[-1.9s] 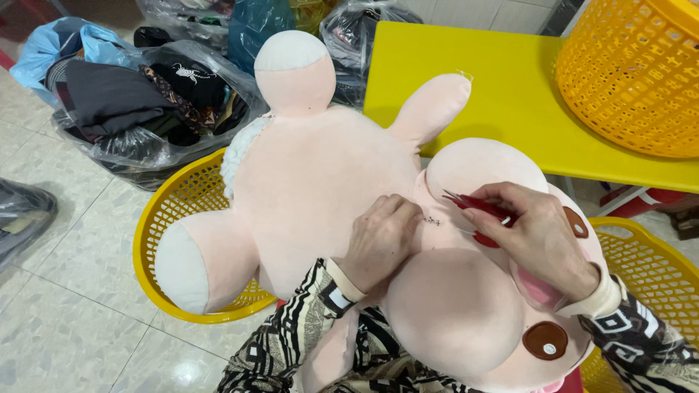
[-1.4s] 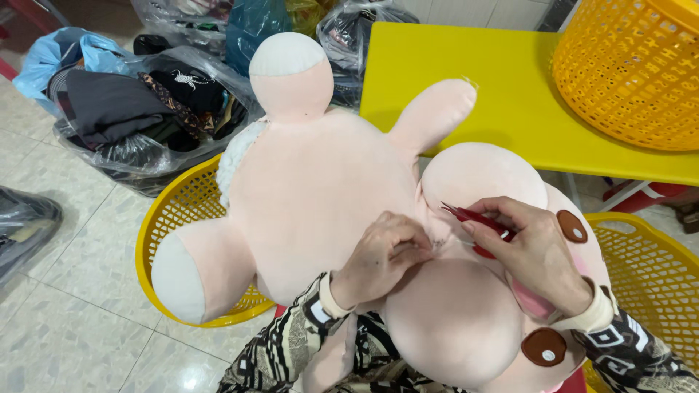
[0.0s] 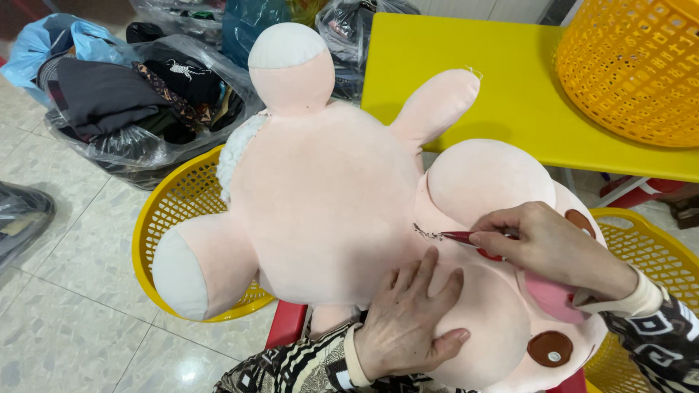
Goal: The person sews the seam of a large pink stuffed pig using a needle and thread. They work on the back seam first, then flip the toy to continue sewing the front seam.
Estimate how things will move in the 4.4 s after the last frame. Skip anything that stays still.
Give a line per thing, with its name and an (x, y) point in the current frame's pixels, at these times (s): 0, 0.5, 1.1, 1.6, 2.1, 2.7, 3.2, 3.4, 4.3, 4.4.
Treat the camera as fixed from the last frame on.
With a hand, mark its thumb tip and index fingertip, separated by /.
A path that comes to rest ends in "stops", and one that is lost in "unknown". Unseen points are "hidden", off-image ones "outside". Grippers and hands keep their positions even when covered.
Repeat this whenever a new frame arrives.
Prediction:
red thread snips: (467, 237) (466, 238) (463, 235) (469, 218) (471, 205) (480, 202) (487, 200) (475, 229) (455, 229) (458, 229)
left hand: (464, 337)/(456, 271) (463, 337)/(456, 271) (462, 334)/(456, 271) (464, 337)/(458, 273) (397, 222)/(405, 204) (408, 214)/(405, 212) (399, 221)/(407, 229) (389, 244)/(397, 249) (404, 218)/(405, 217) (398, 203)/(401, 208)
right hand: (472, 238)/(474, 238) (465, 240)/(472, 242) (461, 238)/(466, 233) (474, 224)/(474, 218) (477, 215)/(464, 212) (489, 209)/(469, 207) (499, 206)/(477, 208) (471, 244)/(457, 218) (451, 244)/(449, 215) (454, 243)/(453, 214)

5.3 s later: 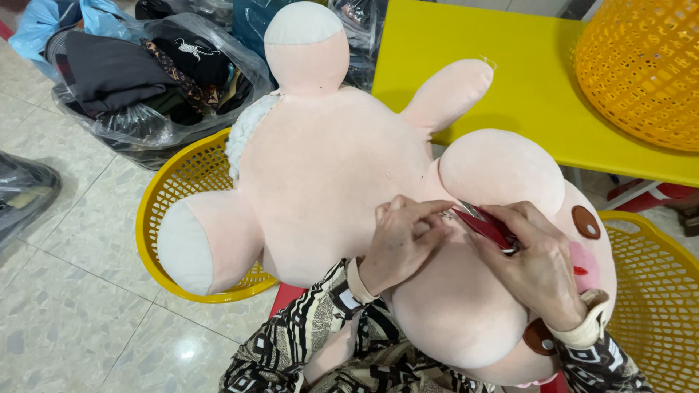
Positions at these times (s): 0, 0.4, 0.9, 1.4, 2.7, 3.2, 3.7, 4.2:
red thread snips: (485, 225) (489, 224) (484, 234) (460, 226) (457, 225) (455, 225) (453, 234) (447, 234)
left hand: (447, 235)/(450, 212) (441, 234)/(432, 220) (413, 256)/(421, 240) (412, 255)/(425, 239) (413, 257)/(424, 242) (417, 258)/(423, 250) (419, 258)/(420, 258) (419, 256)/(419, 256)
right hand: (477, 235)/(485, 204) (477, 234)/(489, 204) (481, 249)/(474, 221) (456, 219)/(470, 240) (448, 218)/(465, 238) (447, 218)/(460, 237) (444, 229)/(470, 245) (439, 231)/(465, 245)

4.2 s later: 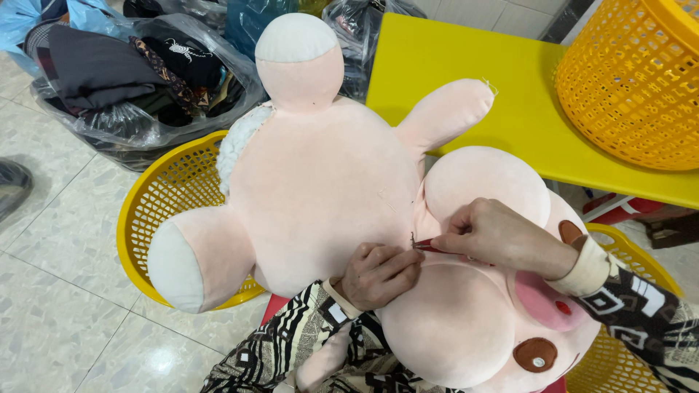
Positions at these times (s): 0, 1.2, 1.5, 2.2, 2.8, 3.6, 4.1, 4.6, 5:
red thread snips: (441, 246) (464, 235) (453, 234) (452, 235) (453, 237) (439, 237) (440, 237) stops
left hand: (413, 266)/(414, 266) (424, 251)/(419, 240) (412, 257)/(416, 248) (409, 263)/(421, 250) (409, 265)/(421, 249) (411, 265)/(420, 251) stops
right hand: (433, 242)/(458, 257) (472, 237)/(464, 241) (451, 228)/(461, 251) (451, 228)/(459, 248) (452, 230)/(469, 253) (440, 236)/(442, 251) (444, 237)/(442, 247) (444, 240)/(441, 245) (450, 242)/(448, 247)

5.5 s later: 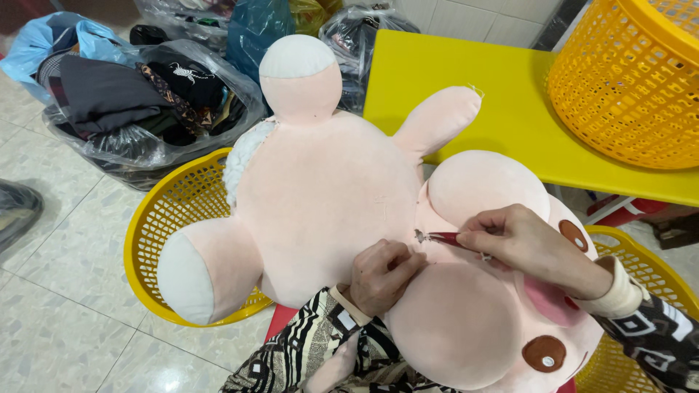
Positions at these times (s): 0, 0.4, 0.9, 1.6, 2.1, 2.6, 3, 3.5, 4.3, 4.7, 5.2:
left hand: (421, 267)/(422, 258) (419, 266)/(423, 257) (419, 268)/(422, 257) (419, 267)/(423, 259) (423, 262)/(422, 252) (440, 301)/(437, 260) (446, 319)/(445, 270) stops
right hand: (460, 236)/(464, 254) (452, 237)/(462, 255) (450, 237)/(462, 255) (444, 237)/(463, 258) (452, 227)/(448, 239) (469, 233)/(468, 247) (463, 241)/(468, 247) (457, 239)/(466, 240) (473, 235)/(470, 242) (469, 241)/(473, 252) (458, 238)/(472, 257)

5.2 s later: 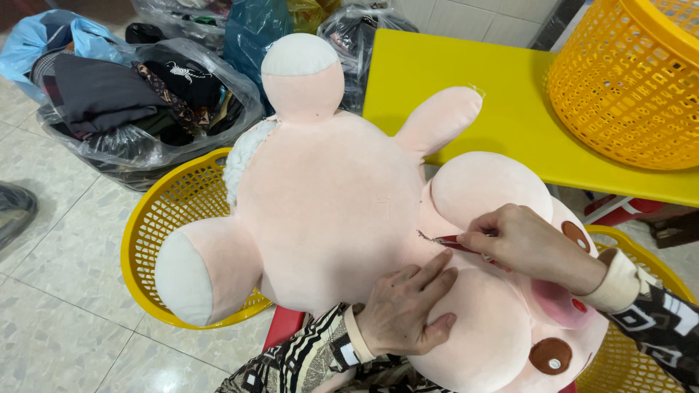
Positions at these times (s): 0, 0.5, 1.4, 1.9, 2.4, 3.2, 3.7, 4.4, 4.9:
large pink stuffed pig: (365, 219) (366, 220) (355, 216) (382, 201) (523, 235) (454, 233) (456, 225) (454, 220) (455, 219)
red thread snips: (459, 242) (468, 227) (568, 348) (614, 311) (564, 265) (490, 196) (480, 192) (476, 199) (476, 200)
left hand: (449, 318)/(448, 272) (447, 316)/(448, 271) (451, 201)/(459, 147) (487, 151)/(491, 101) (493, 134)/(455, 85) (465, 195)/(452, 161) (440, 189)/(457, 175) (442, 188)/(445, 183) (442, 185)/(443, 183)
right hand: (459, 238)/(474, 257) (474, 226)/(472, 234) (548, 354)/(570, 343) (562, 296)/(584, 280) (614, 61)/(643, 49) (499, 180)/(474, 184) (489, 203)/(482, 196) (485, 199)/(472, 209) (484, 201)/(472, 206)

